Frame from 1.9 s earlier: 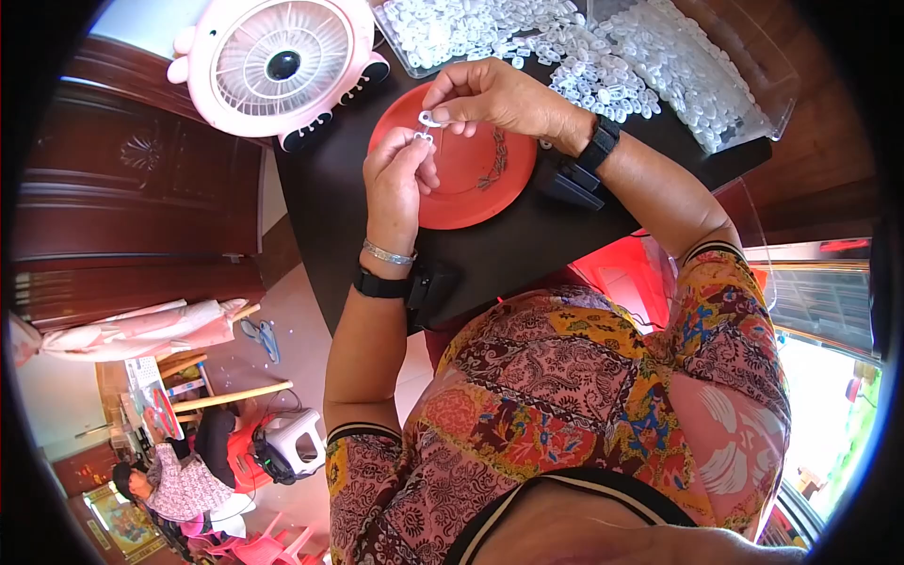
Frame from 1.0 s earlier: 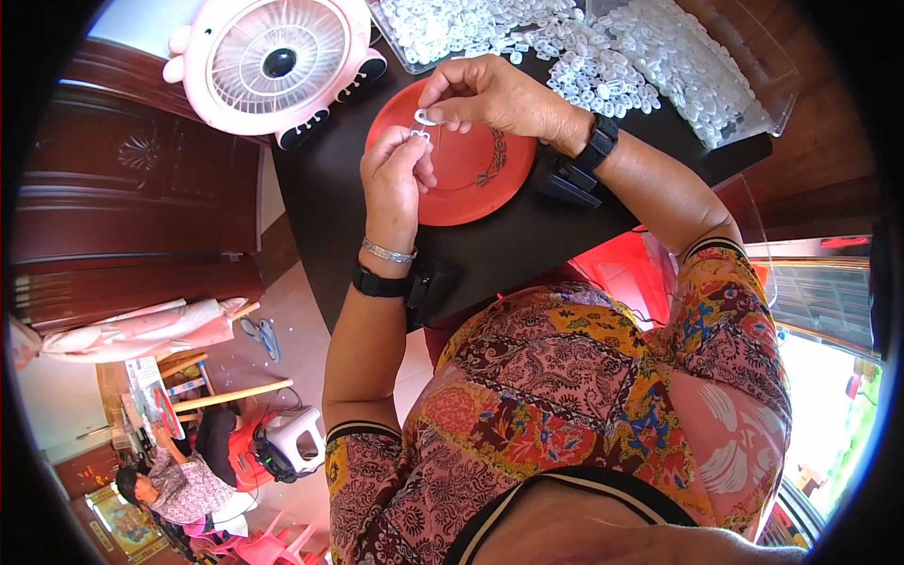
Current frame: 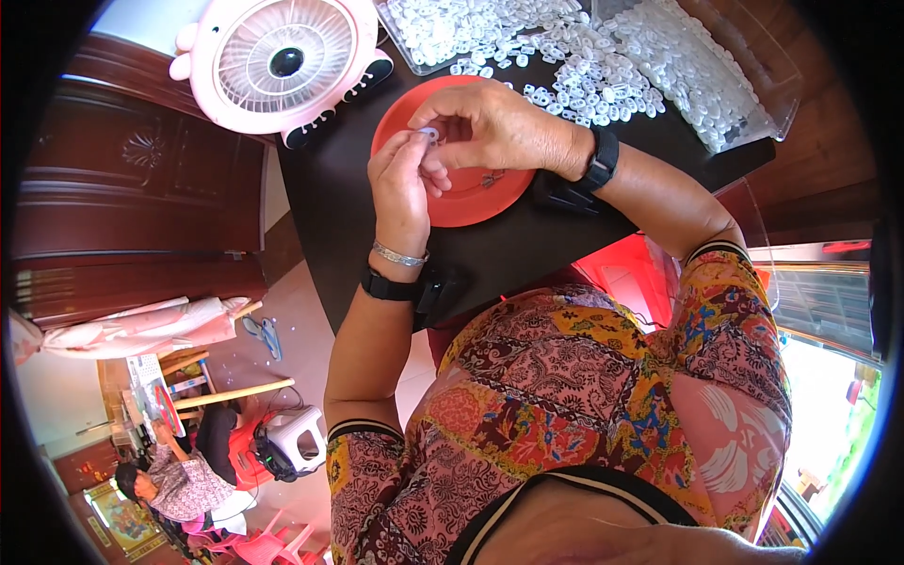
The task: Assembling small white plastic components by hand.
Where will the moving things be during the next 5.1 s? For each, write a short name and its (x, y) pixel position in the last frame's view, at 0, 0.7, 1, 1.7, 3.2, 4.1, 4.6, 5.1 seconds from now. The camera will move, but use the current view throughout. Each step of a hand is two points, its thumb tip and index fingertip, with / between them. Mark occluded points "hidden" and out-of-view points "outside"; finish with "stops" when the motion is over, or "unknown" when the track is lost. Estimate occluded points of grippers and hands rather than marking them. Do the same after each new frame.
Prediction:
left hand: (417, 134)/(437, 140) (414, 137)/(440, 143) (412, 136)/(439, 144) (406, 134)/(430, 142) (314, 224)/(296, 214) (303, 262)/(285, 248) (326, 293)/(305, 278) (93, 407)/(69, 341)
right hand: (437, 161)/(424, 136) (436, 150)/(434, 136) (433, 158)/(424, 134) (437, 159)/(426, 132) (652, 112)/(652, 107) (568, 129)/(568, 122) (597, 172)/(597, 165) (658, 191)/(658, 183)

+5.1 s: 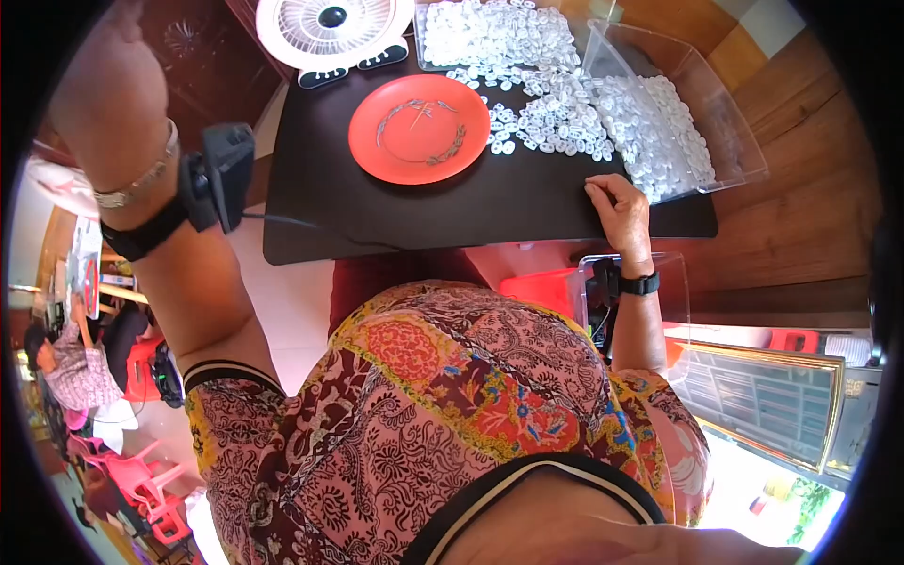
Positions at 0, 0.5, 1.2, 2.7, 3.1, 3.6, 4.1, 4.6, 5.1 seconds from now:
small white plastic two-hole insert: hidden hidden hidden (459, 120) (466, 111) (481, 116) (499, 133) (470, 110) (460, 103)
left hand: (146, 9)/outside (382, 106)/(378, 95) (412, 94)/(415, 78) (459, 126)/(459, 134) (466, 116)/(471, 125) (482, 119)/(485, 132) (496, 138)/(496, 134) (471, 116)/(475, 121) (461, 109)/(467, 108)
right hand: (593, 188)/(594, 183) (605, 160)/(604, 154) (549, 82)/(544, 80) (519, 152)/(516, 144) (506, 110)/(502, 114) (503, 95)/(501, 111) (491, 118)/(496, 128) (505, 123)/(500, 119) (496, 140)/(496, 131)

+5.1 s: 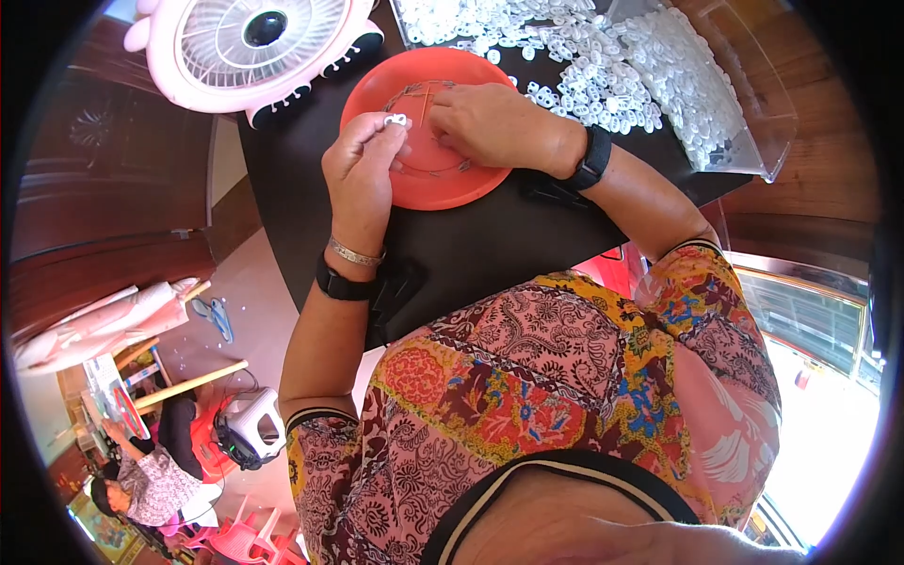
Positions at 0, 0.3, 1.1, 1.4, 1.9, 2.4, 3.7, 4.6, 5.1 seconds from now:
small white plastic two-hole insert: (395, 120) (397, 120) (411, 128) (423, 133) (436, 148) (436, 152) (427, 143) (448, 159) (419, 138)
tiny metal spring: hidden hidden (424, 110) (432, 112) hidden hidden (431, 133) (454, 151) (423, 128)
left hand: (399, 127)/(406, 123) (398, 126)/(408, 123) (409, 131)/(423, 140) (417, 134)/(426, 147) (429, 151)/(430, 164) (430, 155)/(431, 168) (418, 145)/(427, 164) (440, 162)/(448, 181) (417, 143)/(430, 155)
right hand: (451, 138)/(448, 128) (461, 137)/(461, 127) (442, 107)/(433, 105) (444, 108)/(437, 108) (451, 141)/(434, 128) (450, 140)/(437, 133) (505, 59)/(497, 52) (494, 64)/(490, 56) (453, 92)/(434, 89)

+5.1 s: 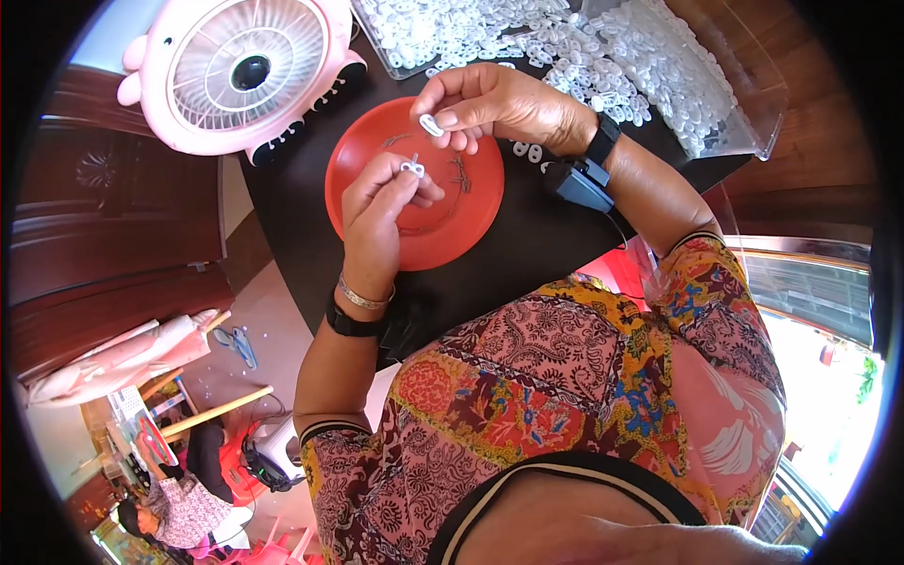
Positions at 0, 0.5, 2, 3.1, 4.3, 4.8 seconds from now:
small white plastic two-hole insert: (412, 168) (393, 162) (401, 158) (399, 154) (408, 157) (407, 164)
white oval plastic shell: (431, 124) (413, 148) (406, 135) (399, 149) (410, 154) (408, 163)
tiny metal spring: (415, 158) (391, 152) (403, 148) hidden hidden hidden
left hand: (411, 173)/(426, 183) (385, 168)/(411, 169) (399, 163)/(413, 172) (395, 161)/(413, 169) (384, 154)/(419, 145) (383, 163)/(417, 161)
right hand: (437, 120)/(420, 119) (424, 147)/(404, 144) (415, 130)/(408, 128) (412, 160)/(401, 148) (417, 173)/(401, 148) (416, 180)/(406, 161)

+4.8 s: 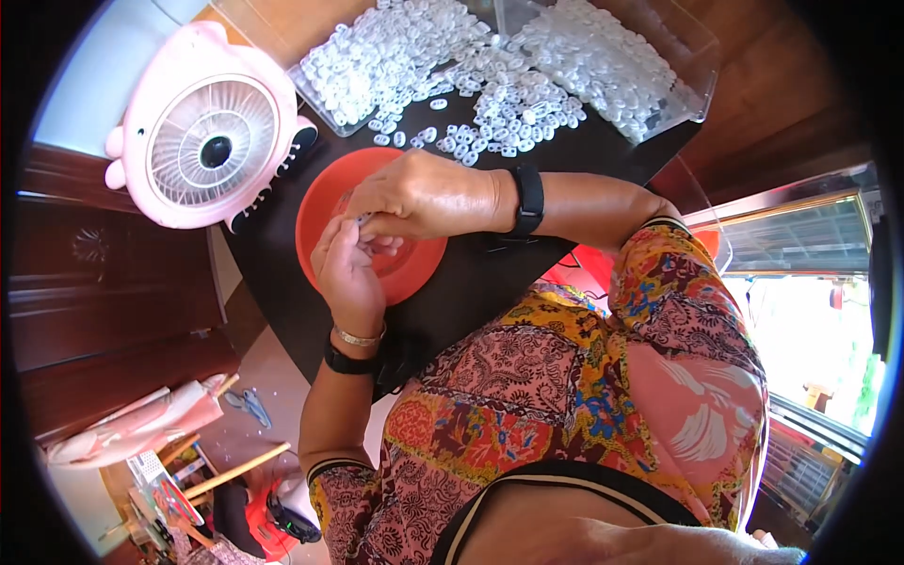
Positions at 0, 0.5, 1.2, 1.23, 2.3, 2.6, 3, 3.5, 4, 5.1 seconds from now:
white oval plastic shell: (364, 218) (363, 205) (412, 116) (412, 116) hidden hidden hidden hidden hidden hidden
small white plastic two-hole insert: hidden hidden hidden hidden hidden (372, 139) (327, 183) (330, 188) (317, 187) (355, 192)
left hand: (342, 222)/(373, 213) (344, 212)/(370, 212) (342, 211)/(366, 211) (335, 212)/(359, 210) (329, 192)/(349, 192) (341, 187)/(357, 186) (325, 188)/(345, 189) (328, 189)/(343, 192) (313, 189)/(327, 190) (354, 197)/(357, 195)
right hand: (374, 233)/(361, 217) (373, 226)/(358, 203) (433, 126)/(429, 98) (464, 81)/(462, 55) (427, 132)/(428, 125) (375, 140)/(370, 134) (335, 180)/(328, 180) (355, 186)/(344, 182) (400, 211)/(394, 200) (341, 177)/(355, 185)

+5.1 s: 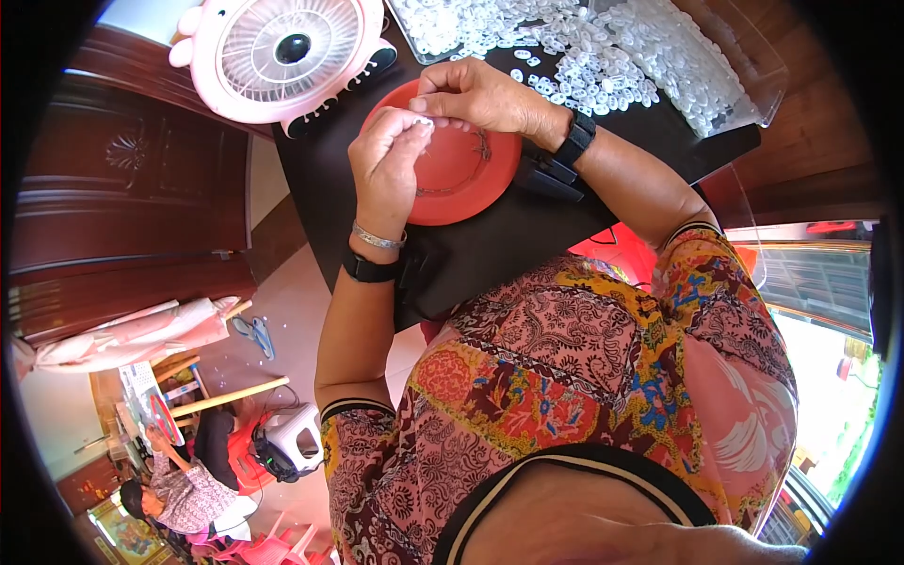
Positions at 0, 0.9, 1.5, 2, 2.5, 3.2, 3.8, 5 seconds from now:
small white plastic two-hole insert: (425, 123) (415, 121) (421, 126) (423, 126) (418, 119) (423, 120) (398, 124) (412, 128)
left hand: (423, 128)/(425, 127) (411, 122)/(421, 130) (416, 128)/(420, 136) (420, 128)/(430, 136) (414, 121)/(427, 130) (417, 122)/(429, 127) (386, 126)/(405, 132) (409, 129)/(420, 144)
right hand: (414, 105)/(426, 116) (419, 107)/(417, 114) (425, 114)/(430, 113) (425, 122)/(430, 117) (498, 13)/(503, 12) (508, 60)/(508, 53) (432, 131)/(412, 124) (428, 104)/(417, 102)

